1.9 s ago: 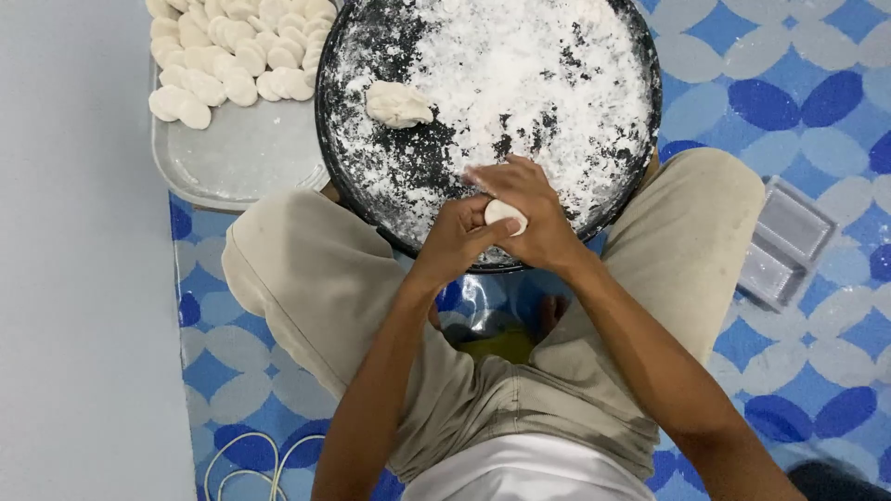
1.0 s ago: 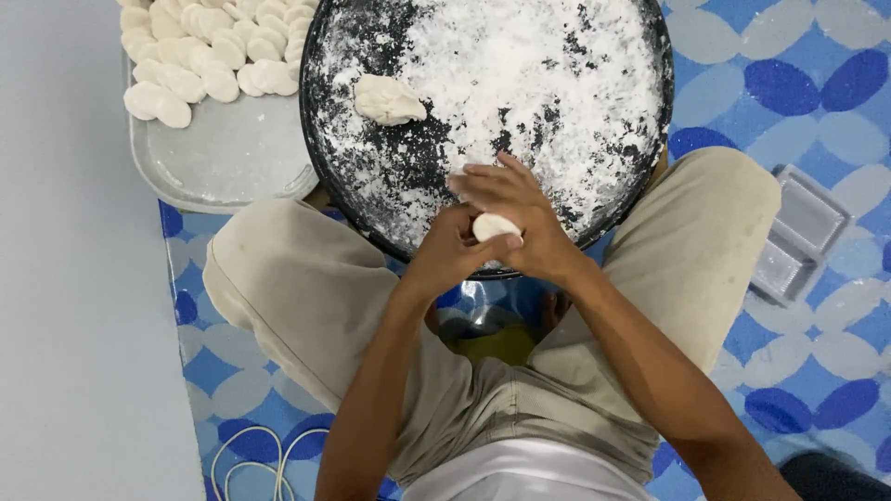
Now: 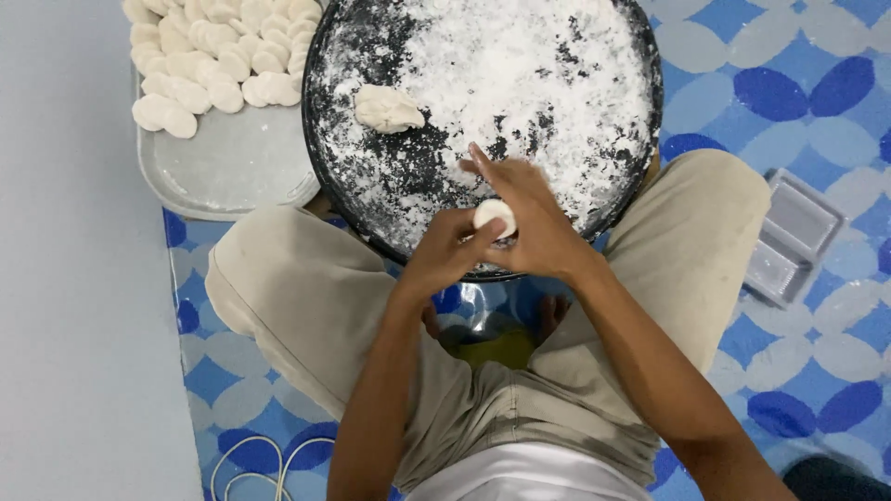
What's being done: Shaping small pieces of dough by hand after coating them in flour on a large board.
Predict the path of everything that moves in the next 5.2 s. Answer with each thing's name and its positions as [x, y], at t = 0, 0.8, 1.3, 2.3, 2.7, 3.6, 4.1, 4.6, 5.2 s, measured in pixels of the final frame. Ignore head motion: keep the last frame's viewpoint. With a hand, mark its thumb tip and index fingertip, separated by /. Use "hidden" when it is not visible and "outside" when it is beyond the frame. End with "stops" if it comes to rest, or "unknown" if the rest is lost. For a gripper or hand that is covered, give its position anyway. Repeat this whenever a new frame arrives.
small flat dough disc: [494, 218] [502, 233] [496, 233] [507, 220] [497, 215] [480, 195] [478, 188] stops
left hand: [501, 218]/[504, 250] [481, 211]/[491, 255] [510, 233]/[515, 240] [499, 218]/[510, 222] [490, 203]/[503, 203] [471, 188]/[464, 178] [473, 194]/[469, 173] [482, 196]/[472, 169] [478, 186]/[481, 167]
right hand: [460, 245]/[463, 149] [463, 264]/[463, 173] [468, 249]/[458, 182] [469, 233]/[473, 170] [464, 236]/[469, 178] [483, 207]/[484, 178] [494, 193]/[482, 188] [492, 187]/[493, 165] [493, 186]/[498, 174]

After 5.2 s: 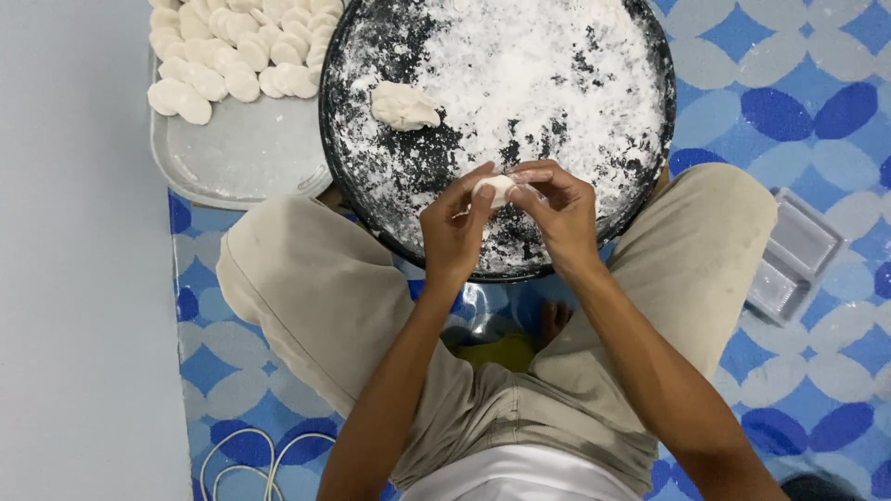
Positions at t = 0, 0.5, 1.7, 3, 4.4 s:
small flat dough disc: [494, 191] [497, 194] [585, 73] [586, 71] [596, 72]
left hand: [491, 189]/[494, 170] [490, 186]/[489, 179] [515, 224]/[512, 201] [522, 248]/[523, 223] [520, 253]/[520, 229]
right hand: [505, 190]/[510, 178] [507, 197]/[510, 180] [574, 75]/[602, 10] [580, 85]/[582, 52] [585, 86]/[603, 48]

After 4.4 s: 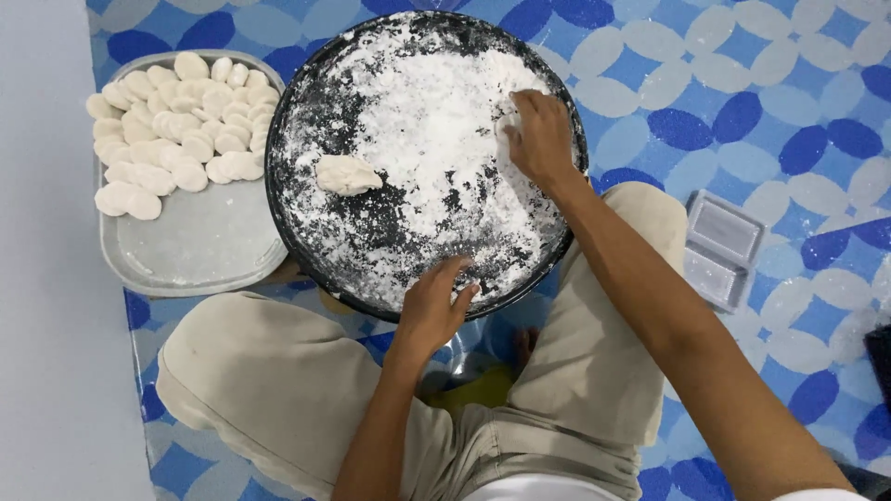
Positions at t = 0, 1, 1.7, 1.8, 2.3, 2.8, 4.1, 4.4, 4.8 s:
small flat dough disc: [511, 114] [490, 120] [455, 214] [443, 211] [450, 199] [505, 127] [497, 131] [482, 148] [397, 230]
left hand: [473, 285]/[470, 263] [457, 283]/[452, 259] [447, 198]/[446, 196] [430, 194]/[434, 198] [445, 208]/[447, 222] [439, 230]/[444, 234] [431, 235]/[439, 233] [436, 231]/[441, 231] [406, 199]/[412, 198]
right hand: [505, 127]/[512, 94] [499, 118]/[506, 111] [462, 181]/[461, 195] [450, 204]/[446, 194] [459, 199]/[460, 189] [516, 110]/[513, 87] [498, 117]/[497, 118] [484, 140]/[483, 122] [427, 212]/[416, 208]

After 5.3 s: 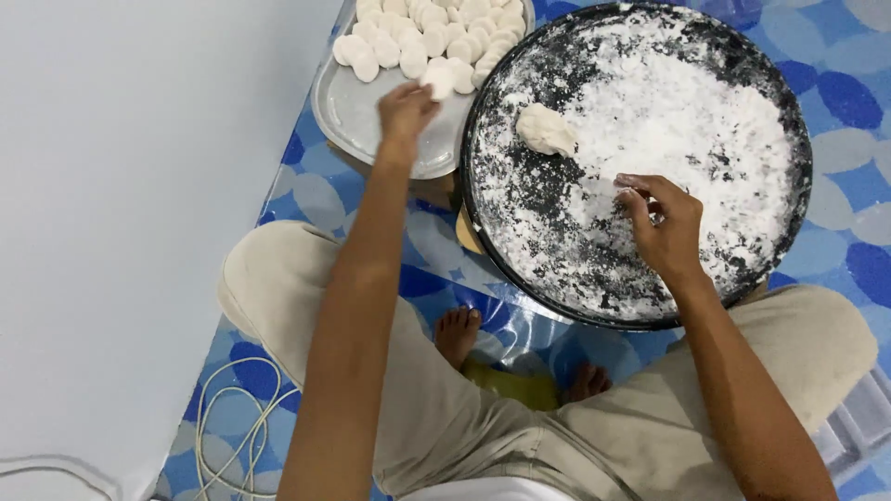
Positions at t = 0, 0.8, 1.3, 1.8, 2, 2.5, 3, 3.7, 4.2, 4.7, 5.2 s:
small flat dough disc: [437, 82] [351, 45] [375, 43] stops
large dough lump: [546, 131] [546, 131] [542, 132] [608, 148] [632, 171] [640, 164] [642, 151] [647, 185] [612, 152] [650, 123] [614, 146]
left hand: [433, 89]/[421, 81] [371, 70]/[362, 56] [547, 168]/[545, 104] [591, 168]/[602, 120] [616, 180]/[631, 127] [618, 134]/[605, 145] [623, 150]/[617, 153] [606, 153]/[621, 172] [597, 116]/[584, 150] [673, 144]/[688, 79] [590, 185]/[652, 93]
right hand: [624, 189]/[619, 179] [613, 184]/[607, 172] [603, 185]/[606, 166] [635, 92]/[613, 118] [617, 149]/[613, 173] [623, 153]/[637, 151] [645, 141]/[689, 110] [757, 144]/[702, 149] [728, 114]/[709, 97] [600, 189]/[587, 180] [590, 164]/[606, 189]

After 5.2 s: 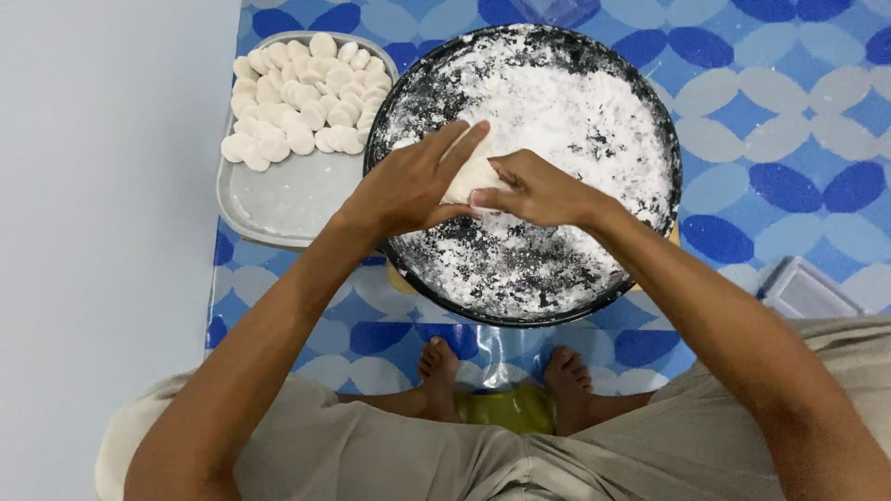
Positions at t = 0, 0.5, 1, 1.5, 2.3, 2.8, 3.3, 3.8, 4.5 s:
large dough lump: [471, 178] [505, 166] [562, 157] [528, 183] [574, 228] [453, 170] [432, 167] [436, 165] [423, 161]
small rounded dough piece: hidden hidden hidden hidden [682, 100] [601, 134] [611, 134] [571, 126] [548, 139]
left hand: [475, 210]/[489, 121] [502, 153]/[521, 159] [534, 152]/[576, 152] [543, 176]/[541, 172] [584, 228]/[575, 193] [471, 180]/[451, 162] [420, 155]/[407, 157] [454, 177]/[430, 162] [551, 152]/[546, 116]
right hand: [465, 195]/[490, 210] [500, 142]/[534, 160] [628, 71]/[581, 120] [544, 124]/[559, 158] [740, 49]/[675, 70] [596, 95]/[585, 80] [643, 86]/[602, 132] [575, 108]/[561, 94] [564, 112]/[548, 134]

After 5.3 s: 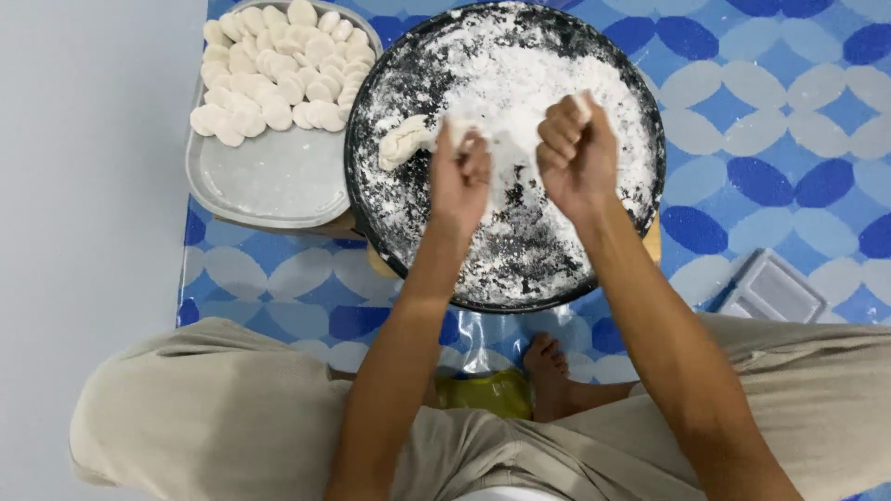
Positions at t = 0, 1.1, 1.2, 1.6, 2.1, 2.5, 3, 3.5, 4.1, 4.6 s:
small rounded dough piece: [461, 136] [371, 135] [369, 149] [405, 131] [537, 139] [605, 162] [500, 136] [500, 143] [492, 164] [543, 192]
left hand: [444, 120]/[472, 130] [341, 103]/[375, 105] [330, 111]/[377, 132] [398, 104]/[411, 98] [456, 123]/[459, 100] [582, 149]/[536, 93] [507, 125]/[518, 111] [517, 147]/[508, 117] [493, 129]/[522, 156] [531, 176]/[528, 144]
right hand: [584, 93]/[573, 115] [416, 156]/[410, 139] [419, 153]/[413, 135] [433, 119]/[427, 98] [551, 99]/[528, 118] [688, 124]/[602, 124] [562, 186]/[553, 83] [593, 137]/[537, 72] [609, 130]/[544, 78] [606, 123]/[517, 76]

